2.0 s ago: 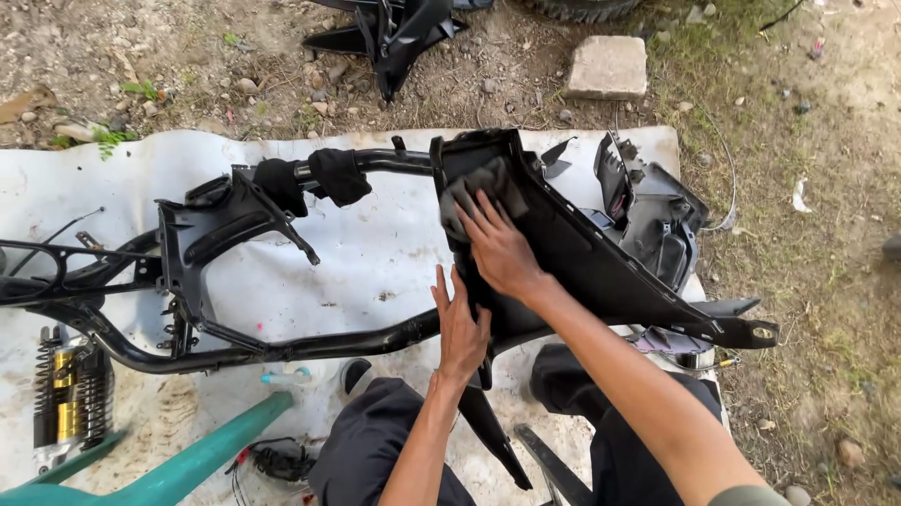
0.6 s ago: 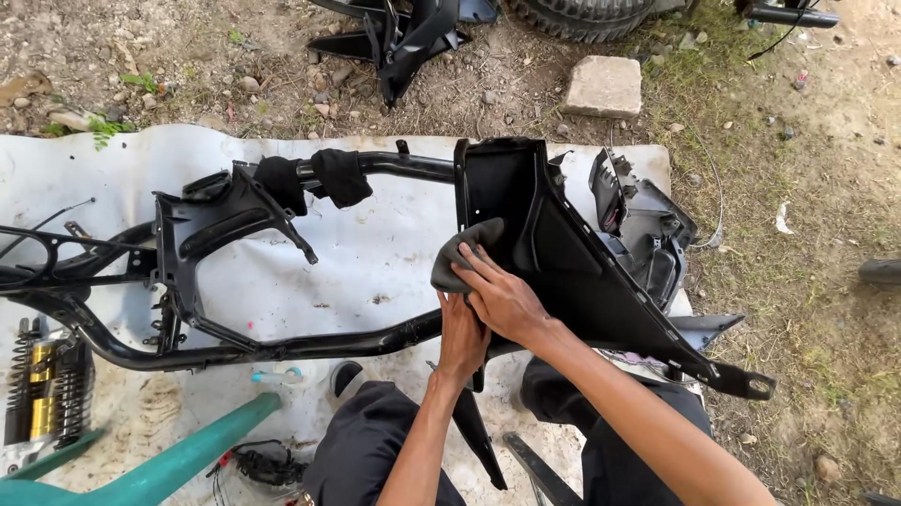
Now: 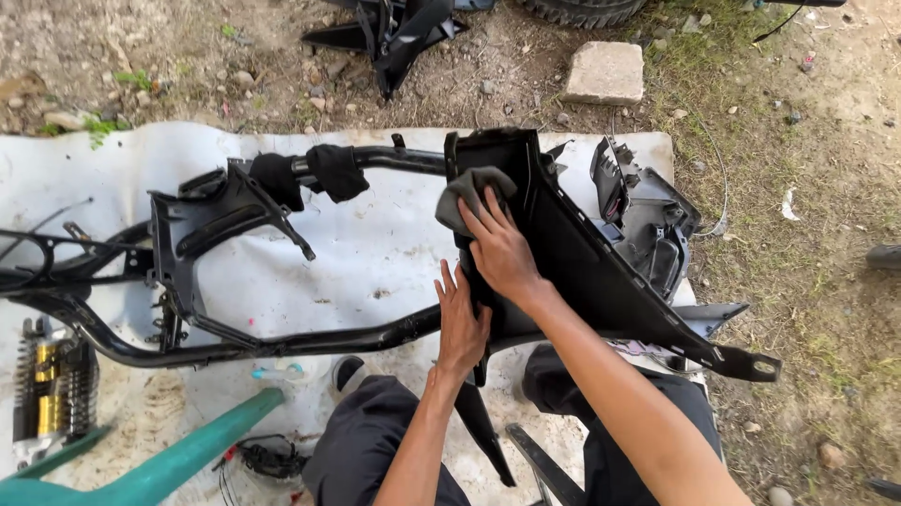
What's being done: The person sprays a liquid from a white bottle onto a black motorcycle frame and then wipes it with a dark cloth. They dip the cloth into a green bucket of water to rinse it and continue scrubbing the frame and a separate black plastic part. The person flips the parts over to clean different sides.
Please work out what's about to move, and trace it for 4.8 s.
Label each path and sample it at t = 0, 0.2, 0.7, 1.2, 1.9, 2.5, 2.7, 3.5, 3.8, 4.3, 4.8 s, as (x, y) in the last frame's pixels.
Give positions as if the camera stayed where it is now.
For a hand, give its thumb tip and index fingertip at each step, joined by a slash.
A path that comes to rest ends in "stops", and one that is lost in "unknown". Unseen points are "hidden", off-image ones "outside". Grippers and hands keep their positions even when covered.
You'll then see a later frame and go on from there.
large black plastic fairing panel: (560, 260) (561, 260) (560, 265) (568, 259) (577, 270) (567, 261) (571, 269) (573, 262) (569, 267) (566, 262) (547, 251)
dark grey and yellow cloth: (472, 197) (495, 236) (493, 189) (497, 160) (514, 190) (501, 154) (506, 180) (479, 159) (504, 175) (480, 259) (473, 201)
right hand: (477, 240)/(465, 203) (492, 279)/(483, 257) (494, 230)/(491, 185) (496, 194)/(488, 152) (532, 190)/(540, 164) (504, 188)/(504, 150) (507, 215)/(506, 184) (500, 195)/(488, 155) (506, 215)/(506, 178) (502, 257)/(488, 238) (482, 248)/(463, 228)

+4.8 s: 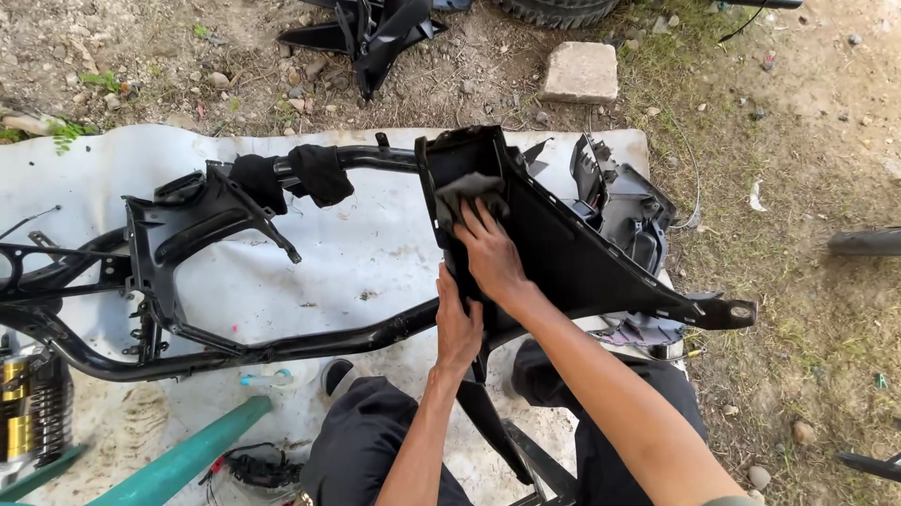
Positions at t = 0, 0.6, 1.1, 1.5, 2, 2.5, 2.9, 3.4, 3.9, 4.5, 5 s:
large black plastic fairing panel: (538, 246) (557, 260) (547, 253) (548, 253) (563, 249) (552, 251) (551, 252) (512, 260) (505, 257) (527, 254) (505, 252)
dark grey and yellow cloth: (466, 197) (478, 232) (463, 236) (462, 228) (482, 230) (486, 208) (509, 283) (554, 233) (549, 216) (601, 289) (550, 217)
right hand: (475, 243)/(456, 223) (503, 261)/(481, 229) (481, 283)/(451, 258) (481, 272)/(446, 252) (509, 255)/(486, 230) (488, 257)/(479, 234) (526, 333)/(514, 313) (568, 297)/(555, 269) (560, 263)/(538, 235) (625, 337)/(589, 298) (565, 261)/(534, 234)

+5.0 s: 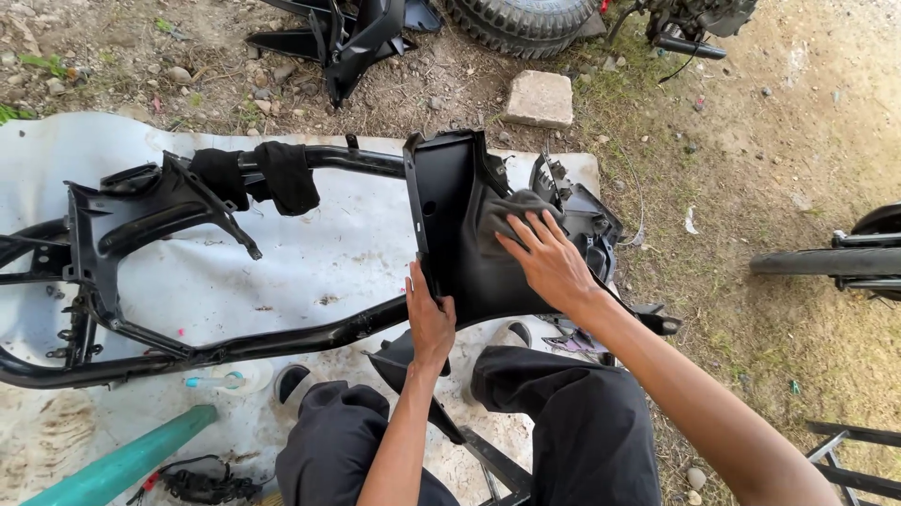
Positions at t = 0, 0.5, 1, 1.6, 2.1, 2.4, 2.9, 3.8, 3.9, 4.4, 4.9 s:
large black plastic fairing panel: (472, 250) (473, 255) (489, 253) (487, 255) (510, 242) (507, 237) (472, 245) (503, 244) (506, 244) (514, 251) (512, 261)
dark grey and yellow cloth: (515, 216) (476, 184) (539, 264) (557, 231) (465, 235) (461, 239) (461, 174) (454, 247) (456, 236) (432, 170) (451, 247)
left hand: (444, 297)/(415, 262) (444, 297)/(414, 262) (444, 296)/(423, 261) (442, 294)/(419, 260) (435, 287)/(411, 253) (436, 288)/(411, 255) (439, 288)/(410, 254) (432, 275)/(412, 248) (436, 277)/(415, 248) (435, 279)/(421, 258) (429, 281)/(416, 255)
right hand: (528, 258)/(500, 232) (486, 217)/(469, 195) (553, 306)/(529, 274) (591, 261)/(564, 232) (476, 282)/(462, 257) (473, 283)/(458, 256) (476, 195)/(471, 169) (455, 308)/(460, 292) (450, 294)/(460, 280) (435, 213)/(438, 188) (457, 299)/(460, 281)

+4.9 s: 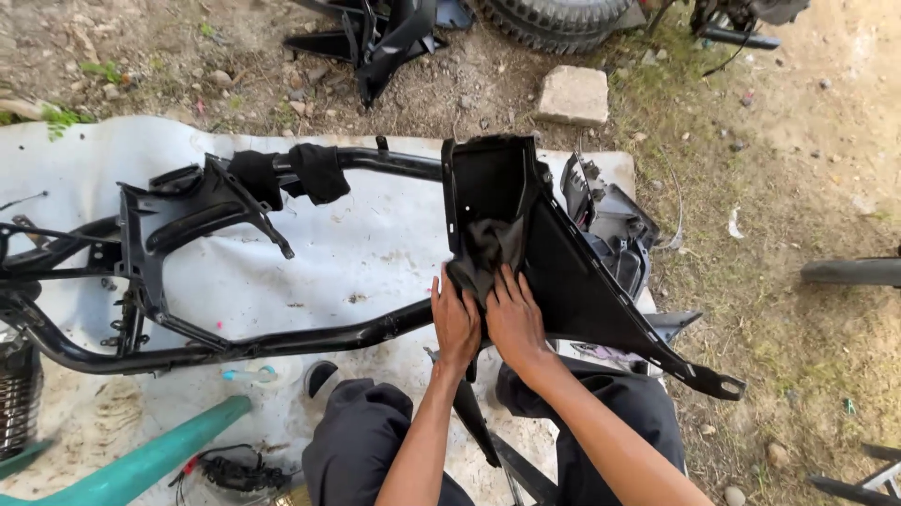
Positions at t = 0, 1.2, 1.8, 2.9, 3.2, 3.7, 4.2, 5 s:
large black plastic fairing panel: (549, 267) (510, 260) (532, 265) (679, 220) (824, 207) (596, 310) (547, 277) (613, 320)
dark grey and yellow cloth: (487, 253) (504, 189) (495, 355) (784, 423) (852, 399) (727, 398) (667, 371) (769, 325)
left hand: (466, 287)/(452, 261) (466, 293)/(450, 270) (466, 292)/(445, 270) (542, 288)/(527, 250) (644, 266)/(672, 191) (541, 332)/(614, 335) (514, 326)/(531, 244) (778, 246)/(746, 210)
right hand: (494, 305)/(497, 288) (520, 212)/(530, 189) (518, 362)/(507, 342) (862, 455)/(850, 421) outside (869, 337)/(783, 314) (722, 313)/(709, 282) (738, 347)/(733, 325)

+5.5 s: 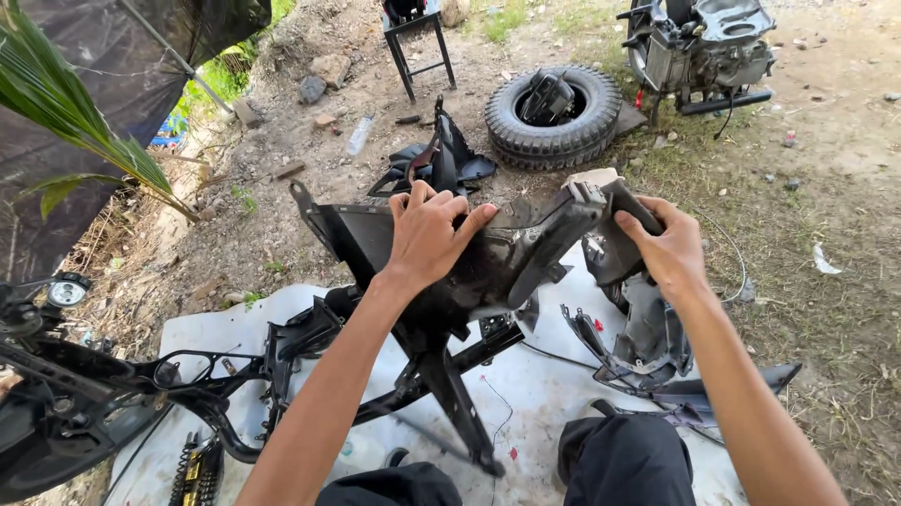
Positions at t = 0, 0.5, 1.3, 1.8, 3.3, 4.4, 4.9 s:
large black plastic fairing panel: (465, 274) (427, 242) (472, 333) (480, 329) (479, 326) (459, 323) (452, 327)
dark grey and yellow cloth: (617, 242) (605, 303) (572, 288) (547, 269) (534, 232) (493, 298) (489, 307)
left hand: (490, 212)/(460, 225) (376, 151)/(378, 188) (383, 316)/(412, 336) (408, 360)/(440, 355) (416, 347)/(425, 344) (450, 373)/(424, 355) (465, 373)/(422, 339)
right hand: (612, 222)/(621, 202) (606, 293)/(619, 271) (544, 332)/(539, 319) (539, 315)/(531, 303) (535, 239)/(531, 212) (491, 341)/(494, 317) (486, 349)/(490, 320)

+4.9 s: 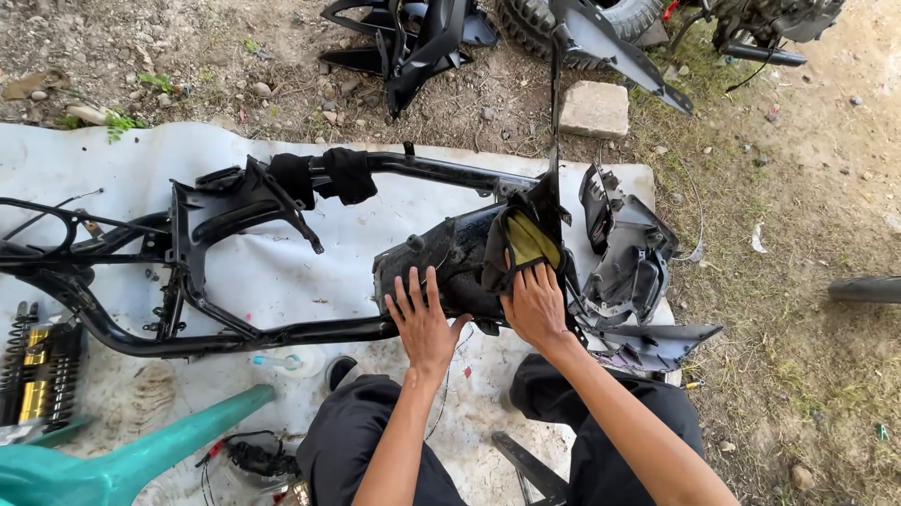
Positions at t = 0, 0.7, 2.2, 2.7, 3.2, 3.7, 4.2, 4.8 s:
large black plastic fairing panel: (467, 260) (484, 259) (470, 249) (454, 249) (454, 253) (455, 259) (450, 262) (498, 239)
dark grey and yellow cloth: (518, 246) (527, 297) (535, 262) (490, 269) (507, 216) (486, 197) (485, 208) (435, 235)
left hand: (469, 316)/(429, 269) (473, 314)/(430, 265) (424, 290)/(348, 276) (438, 308)/(355, 269) stops
right hand: (502, 295)/(516, 263) (509, 338)/(517, 298) (510, 297)/(527, 260) (484, 316)/(480, 273) (483, 244)/(488, 211) (474, 220)/(478, 194) (475, 245)/(476, 215) (442, 269)/(430, 238)

